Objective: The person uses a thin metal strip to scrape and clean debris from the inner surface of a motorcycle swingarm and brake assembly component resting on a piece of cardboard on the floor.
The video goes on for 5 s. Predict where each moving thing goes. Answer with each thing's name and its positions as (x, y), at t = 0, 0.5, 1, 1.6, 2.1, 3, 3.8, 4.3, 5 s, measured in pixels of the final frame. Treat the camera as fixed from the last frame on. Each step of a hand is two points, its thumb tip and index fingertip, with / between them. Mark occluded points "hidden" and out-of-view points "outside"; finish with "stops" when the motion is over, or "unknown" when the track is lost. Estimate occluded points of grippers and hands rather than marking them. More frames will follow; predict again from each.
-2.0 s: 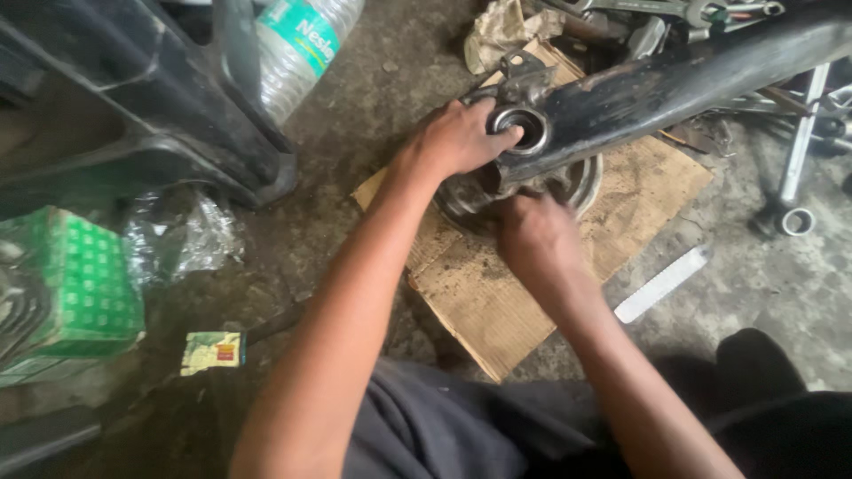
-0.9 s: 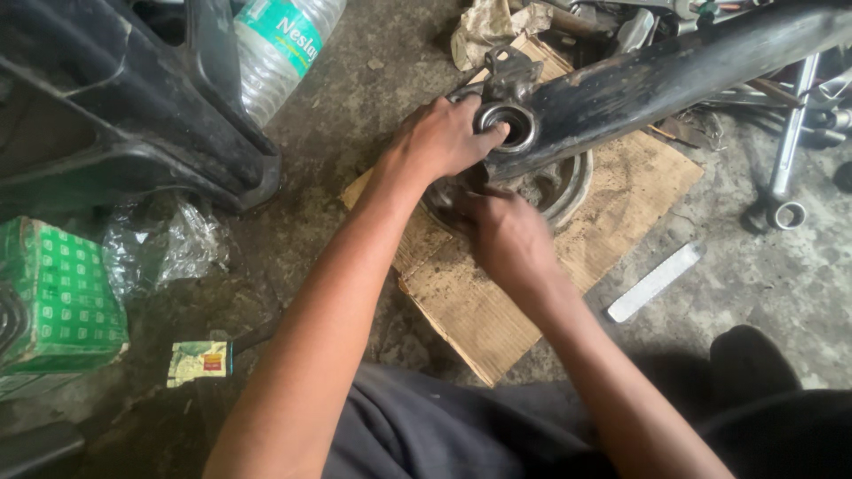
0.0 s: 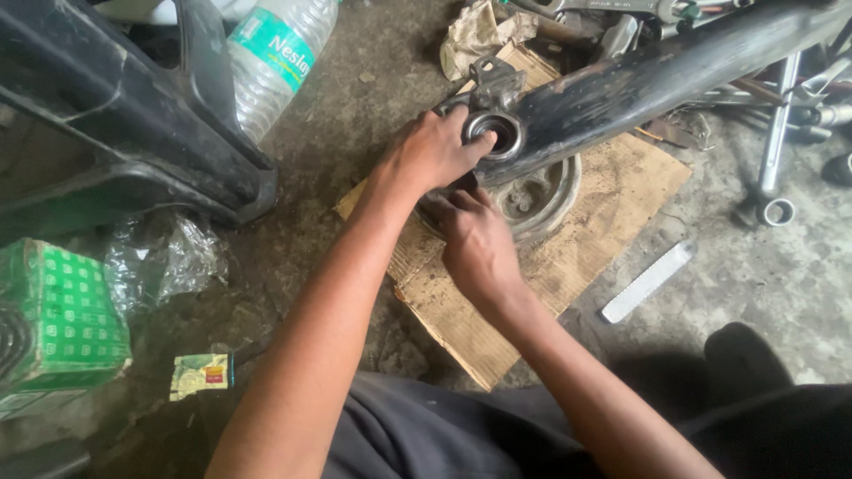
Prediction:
thin dark scraping strip: (461, 188) (466, 188) (496, 199) (530, 213) hidden hidden (496, 227) (484, 229) (535, 216)
left hand: (486, 140)/(461, 134) (487, 136)/(459, 129) (491, 137)/(463, 119) (490, 136)/(462, 120) (490, 137)/(462, 127) (486, 140)/(458, 125) (482, 140)/(459, 138) (486, 139)/(456, 116) (483, 138)/(457, 131)
right hand: (473, 224)/(432, 192) (463, 216)/(435, 209) (573, 182)/(538, 195) (534, 207)/(513, 214) (583, 193)/(552, 189) (605, 181)/(573, 171) (521, 207)/(483, 225) (503, 220)/(467, 231) (538, 225)/(521, 230)

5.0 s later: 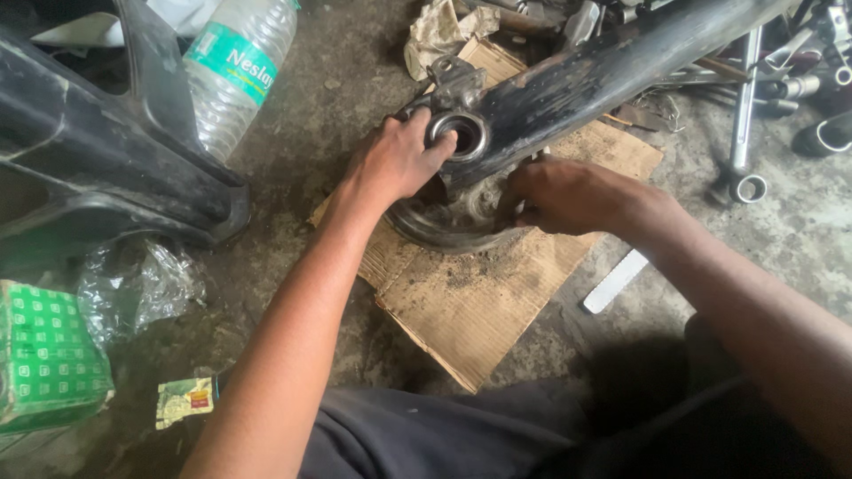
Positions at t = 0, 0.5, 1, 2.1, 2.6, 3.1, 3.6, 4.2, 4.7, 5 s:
thin dark scraping strip: (507, 213) (504, 214) (498, 208) (445, 211) (426, 224) (440, 215) (445, 214) (446, 213) (455, 210) (446, 210)
left hand: (450, 139)/(426, 133) (452, 137)/(425, 129) (448, 136)/(422, 132) (377, 150)/(370, 148) (382, 138)/(372, 144) (401, 173)/(375, 151) (432, 206)/(409, 189) (424, 206)/(405, 178) (420, 197)/(393, 167) (403, 190)/(381, 110)
right hand: (510, 222)/(495, 228) (500, 226)/(484, 233) (495, 223)/(480, 226) (442, 242)/(429, 234) (435, 239)/(429, 222) (461, 225)/(457, 217) (451, 237)/(452, 221) (450, 231)/(450, 220) (446, 241)/(443, 211) (448, 243)/(444, 223)

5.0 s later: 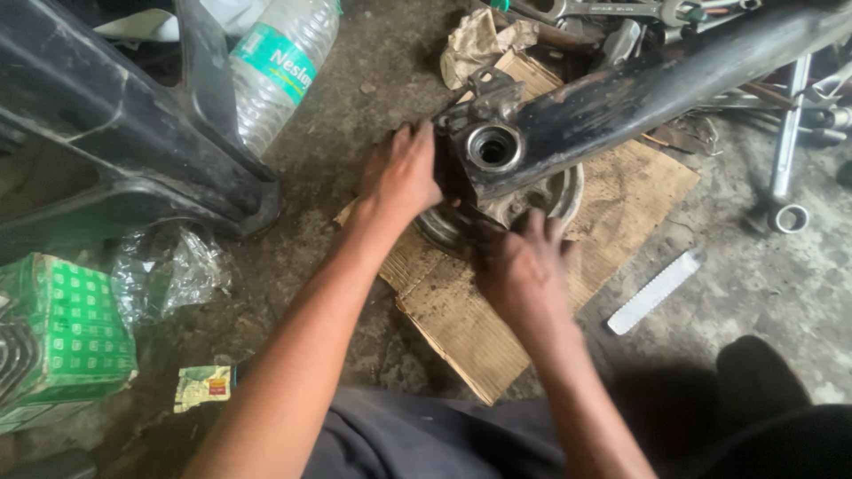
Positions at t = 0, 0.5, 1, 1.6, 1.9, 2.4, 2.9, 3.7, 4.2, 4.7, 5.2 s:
thin dark scraping strip: (477, 217) (484, 226) (494, 227) (474, 226) (505, 213) (500, 226) (499, 233) (493, 227) (493, 230) (462, 225) (454, 224)
left hand: (435, 193)/(420, 114) (455, 221)/(415, 123) (468, 235)/(440, 123) (445, 225)/(397, 120) (429, 208)/(388, 130) (430, 211)/(401, 145) (429, 210)/(400, 153) (432, 210)/(398, 168) stops
right hand: (477, 249)/(474, 229) (498, 251)/(496, 242) (491, 248)/(487, 232) (504, 228)/(496, 224) (530, 211)/(514, 210) (512, 222)/(496, 222) (503, 237)/(494, 232) (498, 225)/(493, 222) (497, 233)/(492, 229) (475, 222)/(471, 223) (468, 224)/(463, 218)

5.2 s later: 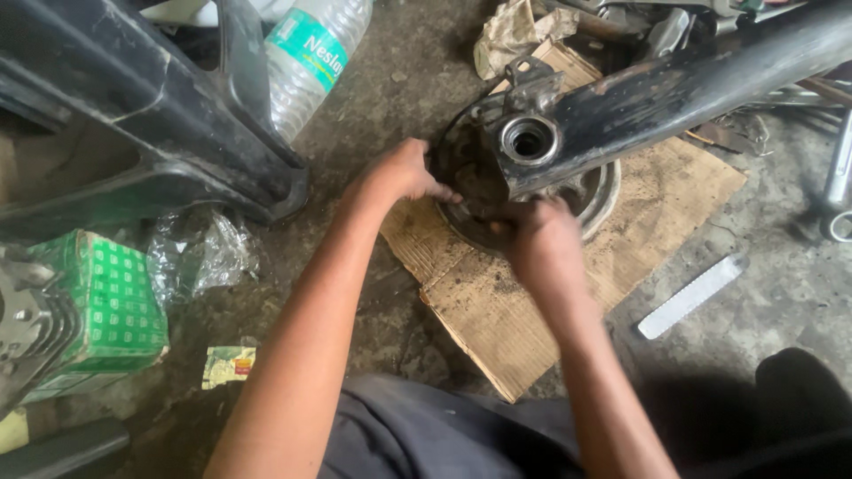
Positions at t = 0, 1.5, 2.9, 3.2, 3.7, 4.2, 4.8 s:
thin dark scraping strip: (479, 214) (550, 201) (501, 219) (491, 219) (483, 219) (492, 225) (475, 210)
left hand: (455, 203)/(427, 156) (448, 198)/(429, 157) (454, 202)/(418, 143) (451, 201)/(422, 154) (449, 198)/(430, 169) (451, 196)/(424, 155) (443, 184)/(425, 156)
right hand: (494, 215)/(488, 209) (551, 211)/(543, 188) (508, 225)/(499, 211) (499, 221)/(486, 210) (490, 224)/(476, 212) (498, 228)/(482, 216) (482, 217)/(472, 209)

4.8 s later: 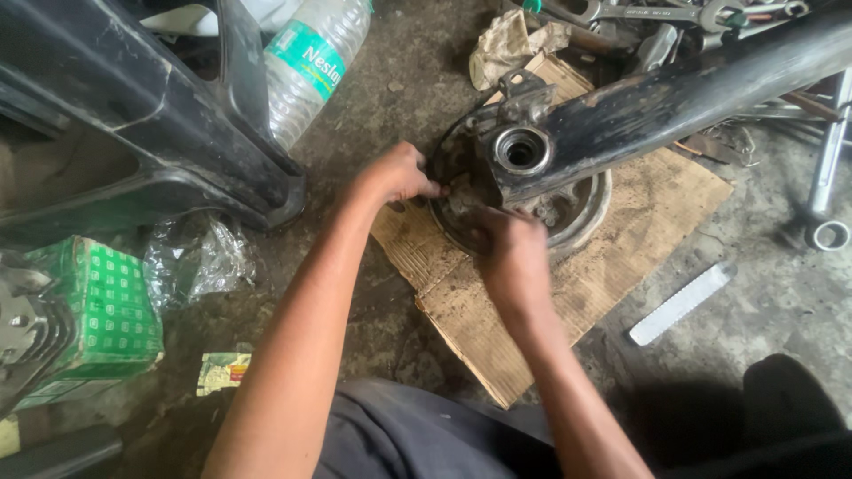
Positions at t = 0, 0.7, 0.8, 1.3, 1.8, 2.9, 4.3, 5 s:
left hand: (442, 192)/(423, 165) (436, 191)/(419, 167) (437, 188)/(420, 162) (435, 179)/(424, 175) (434, 174)/(427, 172) (435, 173)/(424, 175) (429, 180)/(422, 175) (427, 176)/(423, 177)
right hand: (480, 226)/(470, 218) (486, 230)/(468, 212) (497, 234)/(476, 209) (474, 230)/(462, 202) (459, 223)/(442, 205) (451, 233)/(446, 186) (443, 235)/(443, 185) (444, 232)/(443, 188)

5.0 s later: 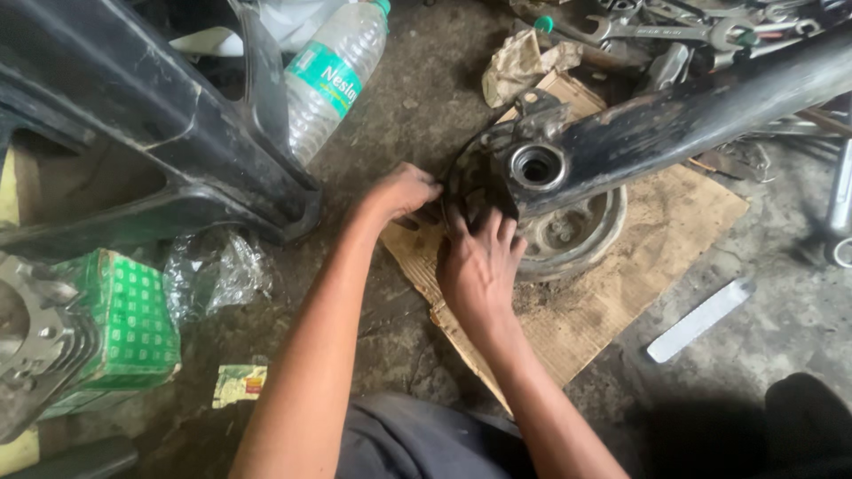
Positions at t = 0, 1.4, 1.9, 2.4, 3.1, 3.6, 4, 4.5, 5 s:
thin dark scraping strip: hidden (489, 240) (512, 239) (612, 296) (528, 241) (500, 234) (495, 234) (500, 237) (498, 243)
left hand: (440, 189)/(436, 190) (456, 190)/(432, 200) (455, 206)/(437, 195) (459, 227)/(450, 213) (454, 183)/(456, 180) (504, 227)/(457, 168) (463, 215)/(451, 170) (487, 228)/(446, 165) (457, 209)/(436, 154)
right hand: (458, 245)/(457, 202) (491, 255)/(487, 246) (516, 247)/(507, 237) (608, 303)/(598, 269) (547, 254)/(535, 239) (510, 285)/(507, 235) (518, 288)/(514, 245) (514, 287)/(503, 236) (514, 290)/(508, 235)

